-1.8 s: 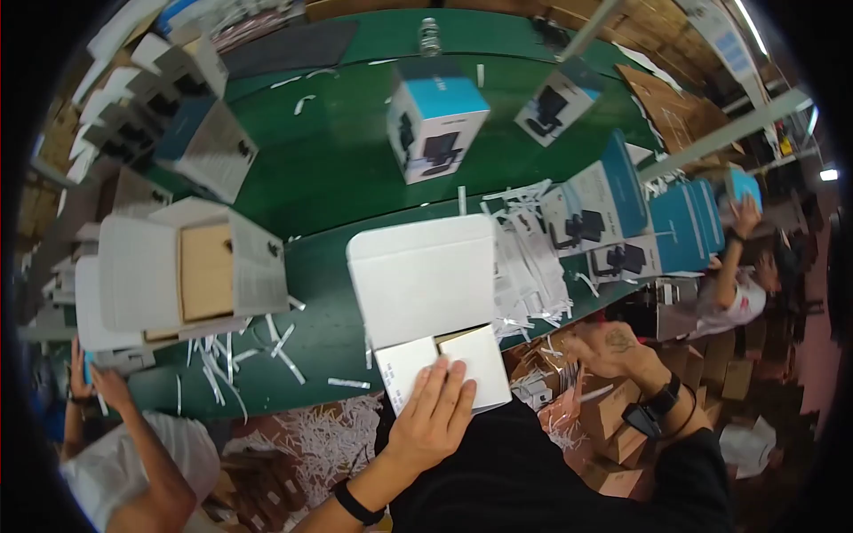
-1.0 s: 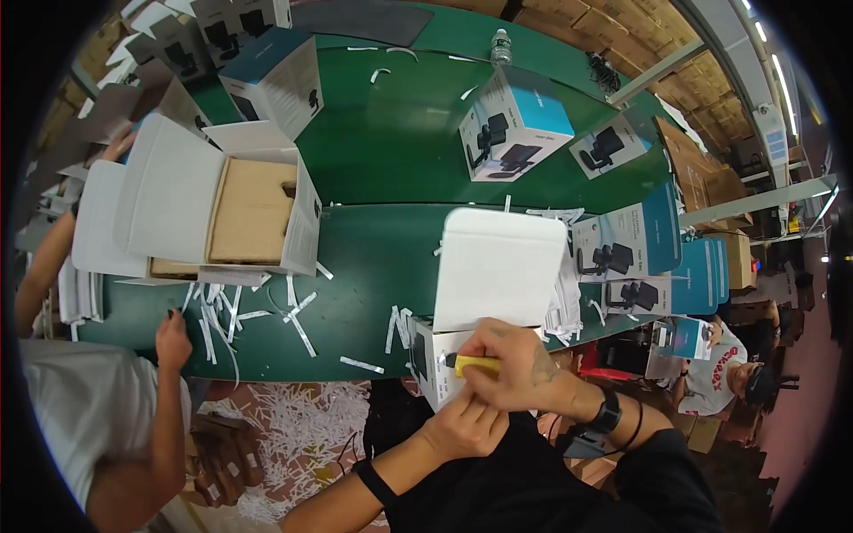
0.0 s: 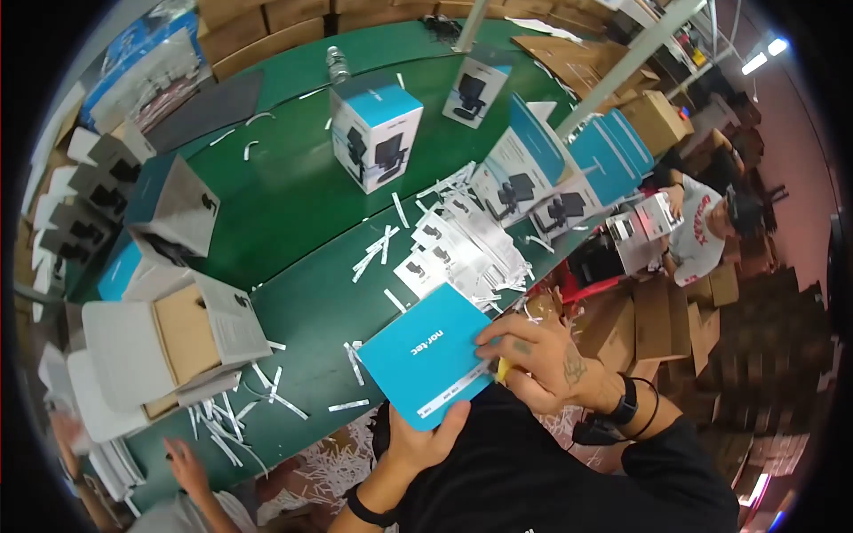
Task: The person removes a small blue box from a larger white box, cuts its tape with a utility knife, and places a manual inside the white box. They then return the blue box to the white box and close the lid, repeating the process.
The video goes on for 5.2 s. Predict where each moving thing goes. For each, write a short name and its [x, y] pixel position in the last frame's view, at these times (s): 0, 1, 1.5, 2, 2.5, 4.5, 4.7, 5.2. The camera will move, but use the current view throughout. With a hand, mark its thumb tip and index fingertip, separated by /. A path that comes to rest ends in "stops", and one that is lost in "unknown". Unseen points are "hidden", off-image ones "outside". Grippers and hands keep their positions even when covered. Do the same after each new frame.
yellow utility knife: [505, 368] [495, 405] [478, 359] [536, 315] [492, 304] [479, 331] [480, 335] [479, 325]
white product box with blue lid: [429, 357] [417, 347] [412, 340] [413, 335] [416, 335] [391, 330] [388, 329] [405, 322]
left hand: [455, 403]/[459, 385] [434, 393]/[438, 376] [442, 382]/[444, 366] [443, 376]/[445, 364] [458, 380]/[456, 377] [443, 356]/[439, 308] [439, 356]/[440, 311] [419, 370]/[386, 300]
right hand: [496, 377]/[486, 358] [482, 385]/[479, 383] [471, 367]/[478, 348] [528, 331]/[517, 291] [478, 341]/[454, 310] [462, 338]/[456, 334] [465, 337]/[460, 337] [460, 344]/[458, 336]

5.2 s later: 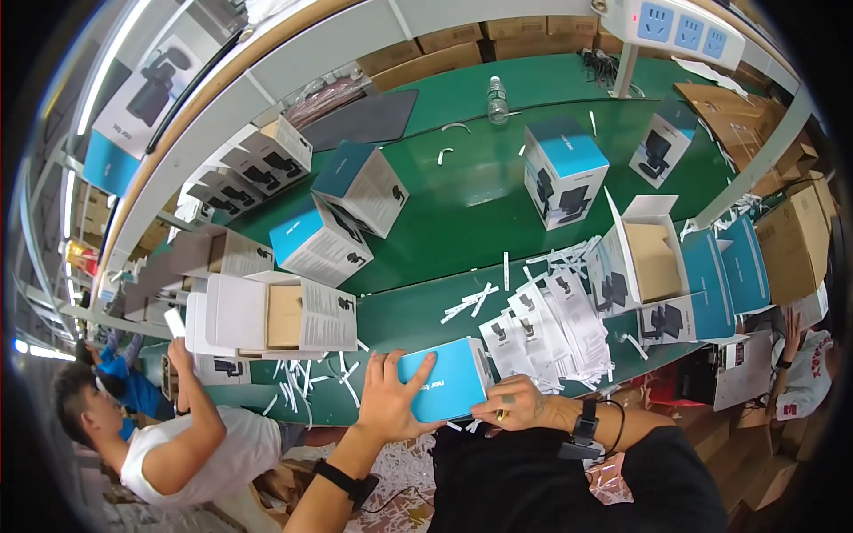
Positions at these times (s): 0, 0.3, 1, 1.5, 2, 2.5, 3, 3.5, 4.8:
yellow utility knife: [500, 413] [490, 408] [586, 403] [594, 420] [509, 363] [505, 340] [518, 327] [428, 427] [514, 356]
white product box with blue lid: [445, 380] [445, 375] [442, 187] [476, 189] stops
white product box with blue lid: [633, 264] [633, 264] [633, 264] [628, 258] [420, 353] [378, 362] [388, 359] [384, 370] [375, 380]
white paper manual: hidden hidden hidden hidden hidden [498, 334] [504, 335] [399, 393] hidden
left hand: [435, 421]/[428, 359] [421, 422]/[426, 357] [440, 207]/[412, 171] [610, 250]/[607, 249] [320, 327]/[347, 299] [304, 329]/[314, 328] [348, 405]/[345, 384] [348, 426]/[347, 390] [342, 424]/[326, 405]
right hand: [475, 420]/[474, 414] [469, 407]/[473, 401] [567, 407]/[574, 385] [574, 422]/[578, 406] [502, 377]/[510, 355] [499, 356]/[514, 322] [510, 348]/[526, 326] [410, 414]/[414, 398] [483, 359]/[489, 341]

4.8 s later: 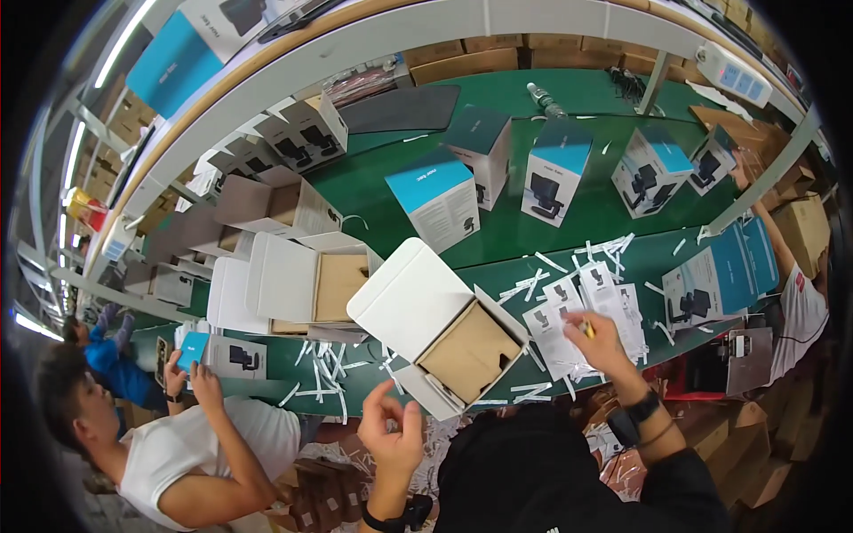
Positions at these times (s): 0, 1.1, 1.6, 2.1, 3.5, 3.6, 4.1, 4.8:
yellow utility knife: [588, 329] [522, 362] [523, 360] [512, 359] [440, 368] [433, 378] [436, 358] [544, 305]
white product box with blue lid: [464, 353] [454, 362] [453, 361] [451, 361] [455, 358] [450, 368] [461, 360] [460, 363]
left hand: [423, 405]/[403, 384] [498, 408]/[467, 365] [497, 411]/[465, 365] [497, 410]/[466, 364] [498, 406]/[483, 387] [496, 408]/[481, 389] [497, 408]/[485, 394] [501, 406]/[487, 387]
right hand: [560, 332]/[562, 317] [516, 375]/[518, 360] [515, 366]/[525, 371] [499, 367]/[512, 366] [437, 376]/[441, 367] [434, 379]/[437, 372] [416, 385]/[432, 366] [527, 310]/[534, 299]

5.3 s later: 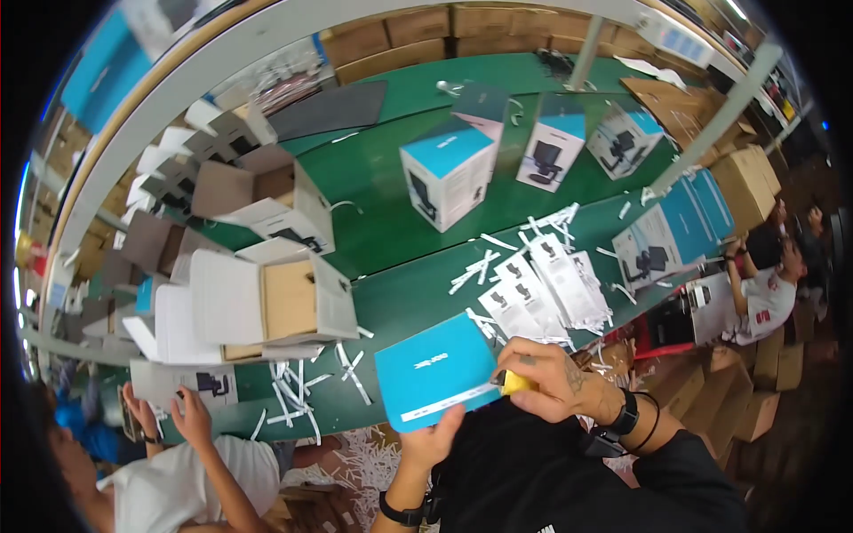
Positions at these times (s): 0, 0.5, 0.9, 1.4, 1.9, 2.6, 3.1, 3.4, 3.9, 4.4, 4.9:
yellow utility knife: [516, 382] [509, 389] [506, 383] [493, 389] [520, 378] [505, 373] [500, 378] [512, 386] [515, 384] [540, 353] [605, 378]
white product box with blue lid: [437, 370] [448, 368] [447, 366] [445, 366] [445, 363] [443, 367] [442, 364] [446, 367] [447, 361] [475, 353] [445, 168]
left hand: [456, 405]/[449, 386] [470, 393]/[475, 387] [466, 389]/[468, 381] [468, 386]/[473, 384] [470, 385]/[467, 375] [468, 423]/[461, 403] [436, 413]/[413, 388] [437, 424]/[417, 394] [475, 405]/[453, 359] [462, 398]/[431, 329] [448, 174]/[398, 158]
right hand: [509, 386]/[508, 383] [510, 390]/[509, 405] [510, 385]/[509, 399] [493, 389]/[491, 404] [500, 385]/[507, 372] [493, 385]/[485, 362] [494, 382]/[490, 369] [508, 381]/[493, 375] [502, 385]/[497, 377] [528, 358]/[530, 346] [601, 378]/[598, 378]

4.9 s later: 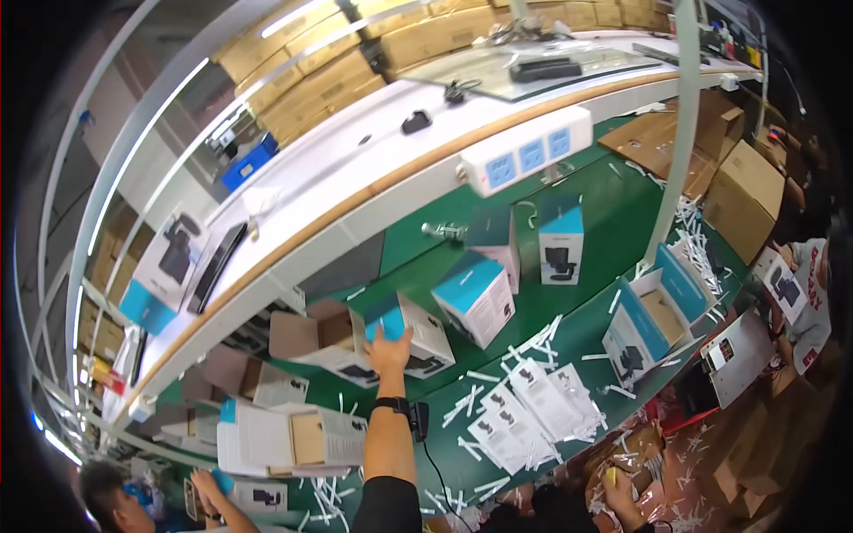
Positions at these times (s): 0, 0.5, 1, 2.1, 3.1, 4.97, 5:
yellow utility knife: [612, 477] [594, 440] [597, 397] [378, 491] [447, 472] [479, 502] [482, 504]
white product box with blue lid: [407, 333] [431, 326] stops
white product box with blue lid: [336, 344] [362, 336] [383, 405] [379, 485] [398, 485] stops
white paper manual: [544, 397] [544, 397] [564, 390] hidden hidden hidden hidden
left hand: [418, 332]/[381, 324] [342, 338]/[333, 349] [342, 412]/[347, 428] [357, 513]/[366, 521] [449, 511]/[420, 481] [440, 509]/[425, 497] [439, 509]/[424, 497]
right hand: [606, 478]/[604, 478] [575, 441]/[585, 432] [580, 405]/[592, 402] [383, 492]/[361, 482] [446, 477]/[445, 467] [462, 519]/[475, 512] [463, 518]/[476, 510]

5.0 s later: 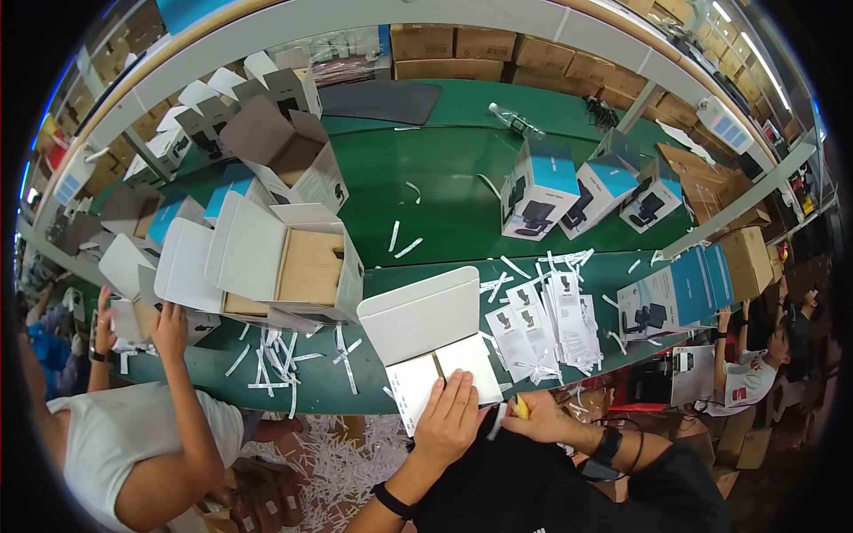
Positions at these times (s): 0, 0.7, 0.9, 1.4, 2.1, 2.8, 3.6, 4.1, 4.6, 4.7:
yellow utility knife: [521, 406] [424, 378] [395, 389] [418, 376] [524, 400] [526, 408] [524, 399] [515, 387] [554, 378] [534, 375]
white product box with blue lid: [440, 373] [434, 369] [438, 365] [442, 361] [453, 375] [459, 373] stops
left hand: [481, 406]/[471, 388] [481, 411]/[479, 404] [479, 412]/[480, 406] [475, 413]/[478, 409] [452, 405]/[447, 384] [464, 402]/[468, 385] [465, 399]/[471, 381] [474, 400]/[481, 382] stops
right hand: [498, 422]/[507, 414] [427, 383]/[423, 366] [405, 393]/[404, 375] [416, 387]/[424, 373] [520, 394]/[510, 383] [523, 408]/[519, 418] [523, 402]/[520, 412] [513, 398]/[521, 391] [525, 394]/[535, 389] [518, 388]/[529, 381]

